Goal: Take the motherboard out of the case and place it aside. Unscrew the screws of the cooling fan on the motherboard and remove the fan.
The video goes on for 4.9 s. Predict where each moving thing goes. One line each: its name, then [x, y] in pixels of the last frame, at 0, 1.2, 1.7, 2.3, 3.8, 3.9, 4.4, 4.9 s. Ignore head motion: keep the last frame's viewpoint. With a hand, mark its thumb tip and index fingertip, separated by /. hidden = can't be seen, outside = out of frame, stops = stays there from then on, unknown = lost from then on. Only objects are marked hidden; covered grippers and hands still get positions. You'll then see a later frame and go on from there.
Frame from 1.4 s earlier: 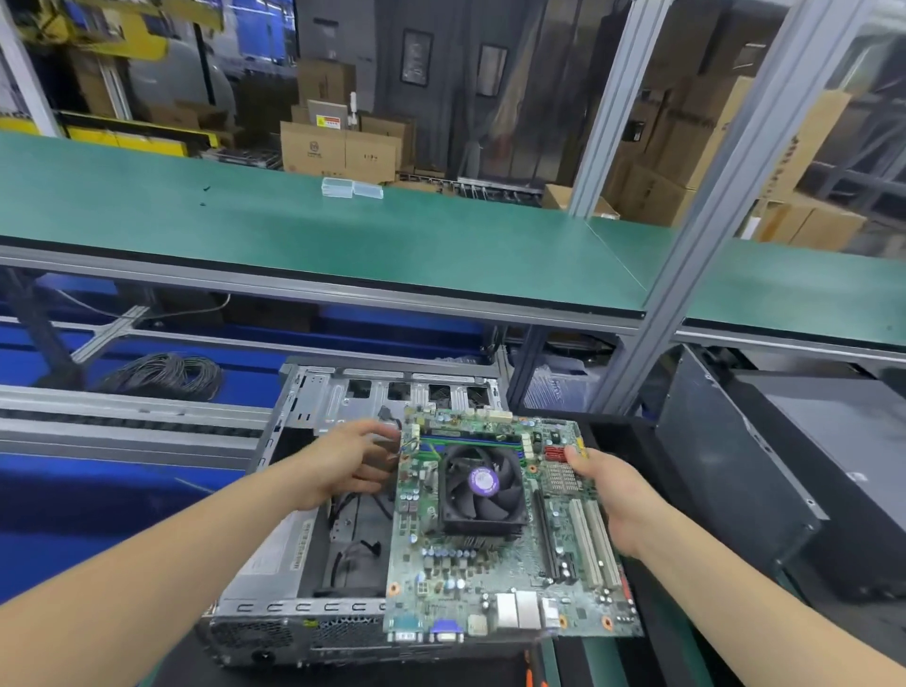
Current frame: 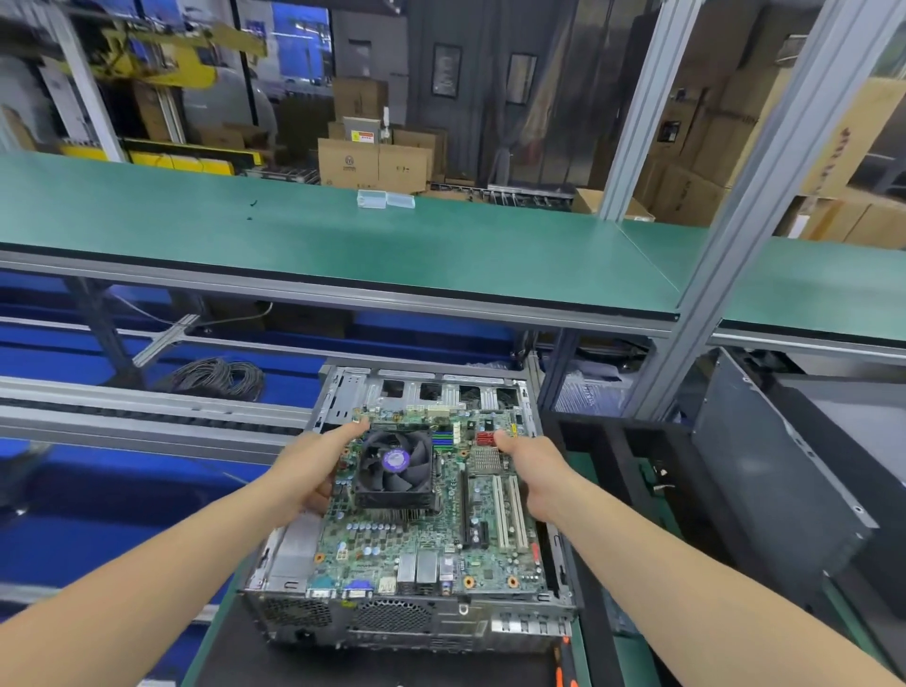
yellow and black screwdriver: hidden outside outside outside [450, 392] [450, 393] [449, 397] [448, 402]
left hand: [368, 419]/[347, 456] [500, 459]/[513, 460] outside outside [439, 462]/[435, 456] [438, 463]/[436, 456] [450, 440]/[425, 453] [453, 443]/[417, 454]
right hand: [497, 426]/[520, 440] [554, 468]/[548, 477] outside outside [443, 364]/[460, 368] [440, 365]/[457, 369] [440, 377]/[458, 377] [429, 376]/[467, 376]

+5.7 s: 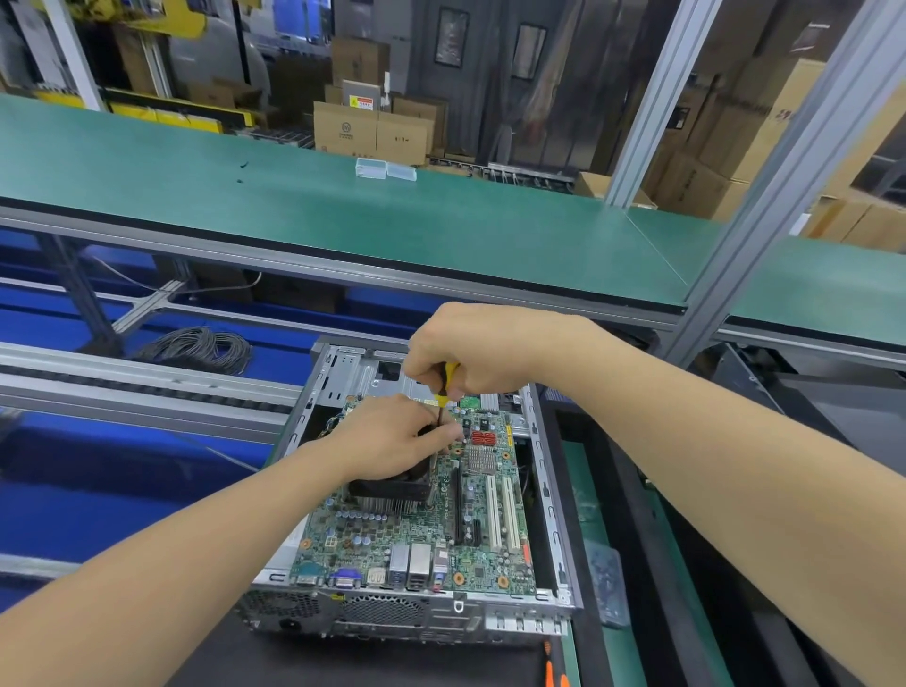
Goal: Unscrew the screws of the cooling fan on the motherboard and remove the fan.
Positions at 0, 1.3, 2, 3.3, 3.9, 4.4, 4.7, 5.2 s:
yellow and black screwdriver: [444, 392] [444, 389] hidden [439, 399] [433, 398] [427, 398] [438, 401] [451, 394]
left hand: [458, 422]/[428, 448] [459, 421]/[437, 456] [430, 421]/[407, 442] [459, 423]/[430, 460] [426, 427]/[413, 453] [454, 418]/[420, 454] [457, 417]/[450, 443] [456, 421]/[456, 437]
right hand: [466, 376]/[457, 381] [421, 381]/[451, 363] [391, 300]/[430, 351] [396, 351]/[451, 353] [451, 315]/[440, 323] [369, 321]/[420, 357] [394, 347]/[449, 353] [425, 363]/[469, 353]

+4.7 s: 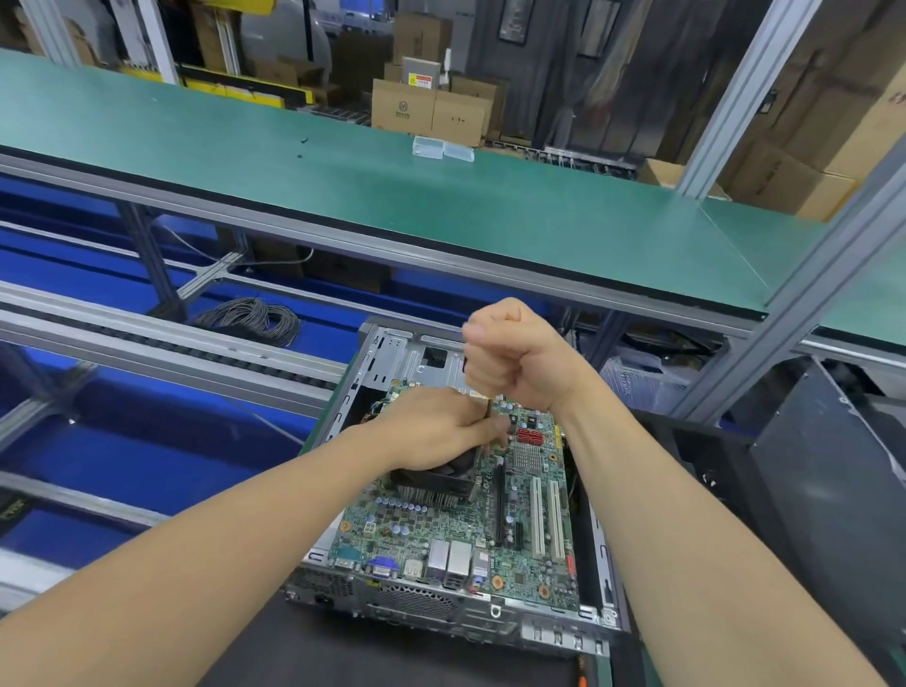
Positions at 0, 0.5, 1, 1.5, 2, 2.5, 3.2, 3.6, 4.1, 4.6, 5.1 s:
yellow and black screwdriver: [490, 397] [503, 390] [509, 380] [503, 391] [517, 387] [511, 390] [499, 399] [503, 399] [502, 392] [503, 398] [500, 384]
right hand: [451, 337]/[508, 348] [480, 355]/[528, 349] [506, 393]/[521, 374] [464, 350]/[530, 373] [531, 389]/[533, 373] [474, 379]/[533, 383] [465, 388]/[506, 377] [494, 391]/[521, 388] [517, 373]/[509, 381] [489, 382]/[517, 383] [512, 384]/[502, 382]

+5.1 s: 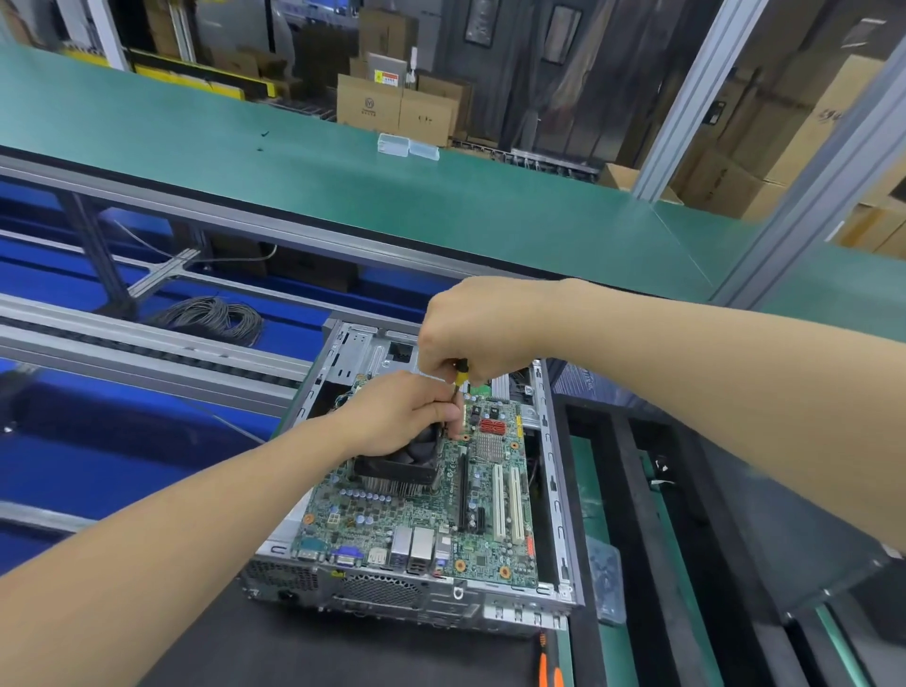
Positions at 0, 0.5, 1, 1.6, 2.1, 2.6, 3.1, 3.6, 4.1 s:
left hand: [455, 405]/[451, 429] [459, 408]/[454, 430] [454, 401]/[454, 424] [453, 405]/[472, 413] [453, 407]/[466, 423] [452, 405]/[459, 424] [452, 403]/[465, 417] [450, 404]/[452, 427] [452, 405]/[459, 424]
right hand: [472, 374]/[462, 371] [459, 385]/[481, 373] [463, 370]/[456, 360] [468, 375]/[497, 369] [464, 376]/[489, 372] [459, 374]/[484, 371] [450, 383]/[497, 385] [465, 375]/[459, 365] [464, 382]/[478, 365]

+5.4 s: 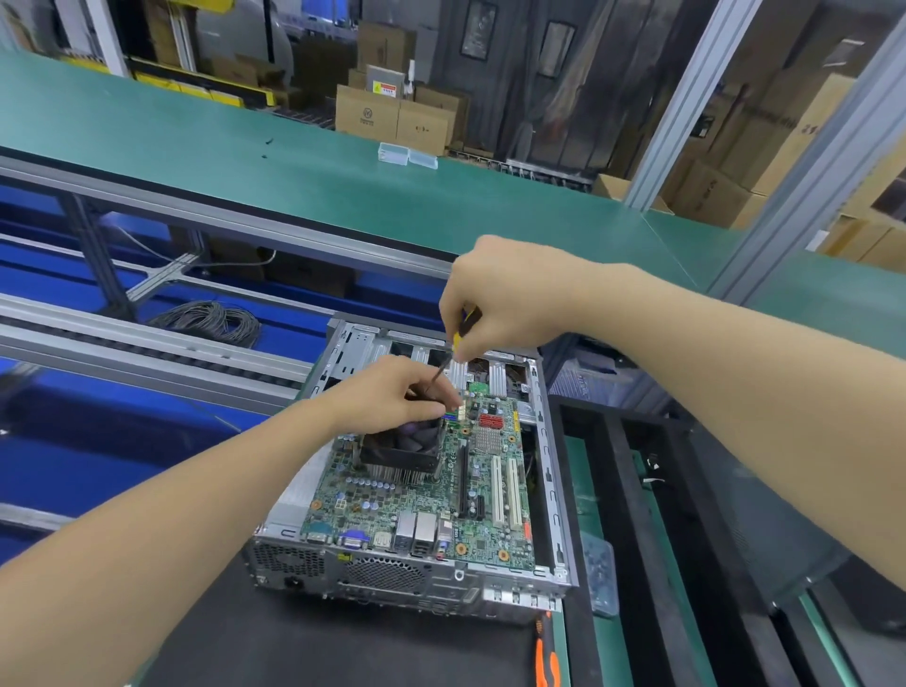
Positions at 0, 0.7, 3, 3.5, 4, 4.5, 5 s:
yellow and black screwdriver: [457, 341] [367, 410] [365, 391] [355, 371] [355, 386] stops
left hand: [443, 406]/[459, 401] [418, 398]/[431, 383] [367, 408]/[374, 421] [362, 411]/[372, 408] [364, 407]/[375, 415] [365, 415]/[370, 420] [370, 424]/[347, 416]
right hand: [448, 356]/[455, 342] [370, 389]/[394, 372] [341, 363]/[389, 376] [352, 373]/[366, 362] [345, 402]/[356, 374] [335, 368]/[380, 369] unknown

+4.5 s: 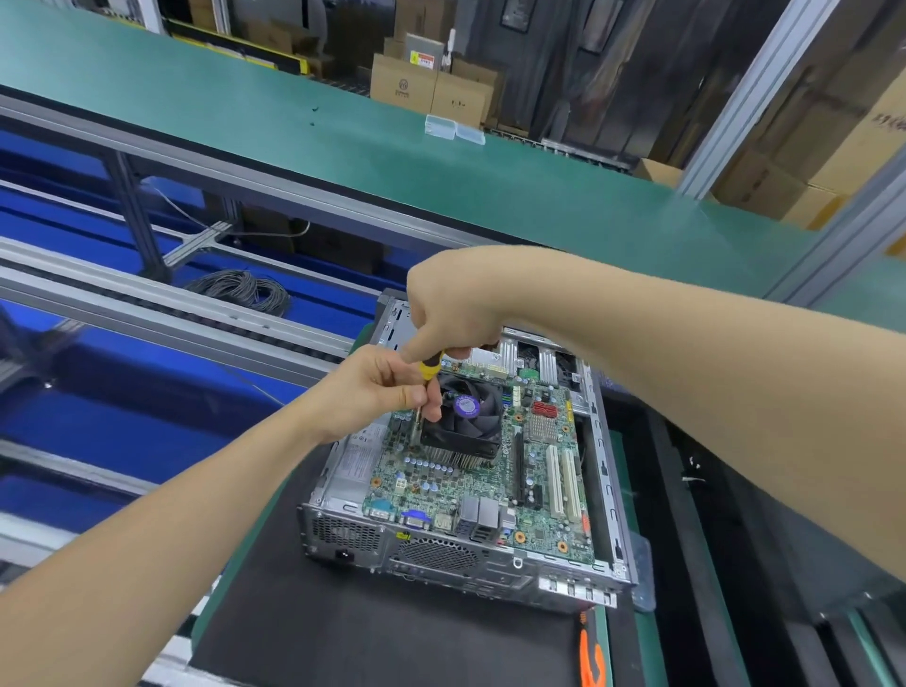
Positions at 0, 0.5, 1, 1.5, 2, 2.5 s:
left hand: [430, 396]/[435, 401] [435, 405]/[413, 396] [429, 364]/[452, 370] [442, 368]/[458, 352] [442, 386]/[428, 368] [448, 376]/[468, 381]

